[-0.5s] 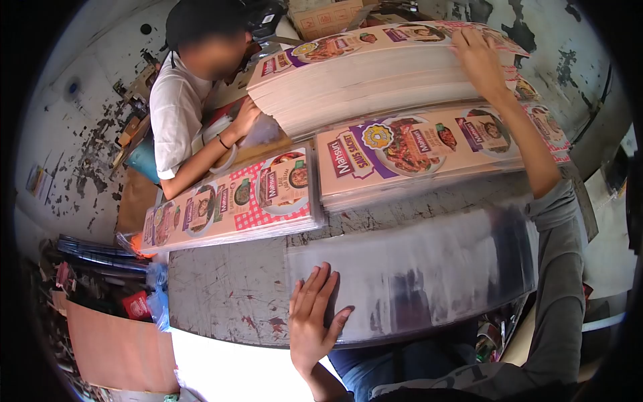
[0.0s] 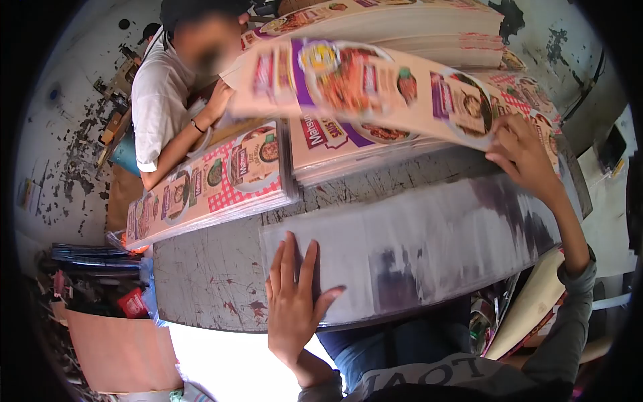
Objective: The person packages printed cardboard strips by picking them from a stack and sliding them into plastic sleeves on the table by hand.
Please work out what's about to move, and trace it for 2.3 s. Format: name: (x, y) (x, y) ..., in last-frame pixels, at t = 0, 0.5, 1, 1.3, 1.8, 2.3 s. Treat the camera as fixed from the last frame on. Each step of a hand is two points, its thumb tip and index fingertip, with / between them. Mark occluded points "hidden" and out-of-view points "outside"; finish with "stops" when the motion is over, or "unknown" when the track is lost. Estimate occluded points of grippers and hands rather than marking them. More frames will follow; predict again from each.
printed cardboard strip: (400, 88) (410, 120) (415, 110) (417, 111) (418, 114) (388, 108)
clear plastic sleeve: (414, 249) (414, 249) (414, 249) (419, 254) (418, 257) (427, 259)
left hand: (343, 289)/(316, 247) (317, 259)/(304, 229) (318, 256)/(307, 229) (317, 256)/(304, 234) (308, 255)/(299, 240) (311, 270)/(314, 267)
right hand: (497, 148)/(505, 136) (484, 138)/(484, 97) (491, 133)/(499, 85) (493, 136)/(500, 86) (497, 129)/(502, 88) (484, 105)/(490, 62)

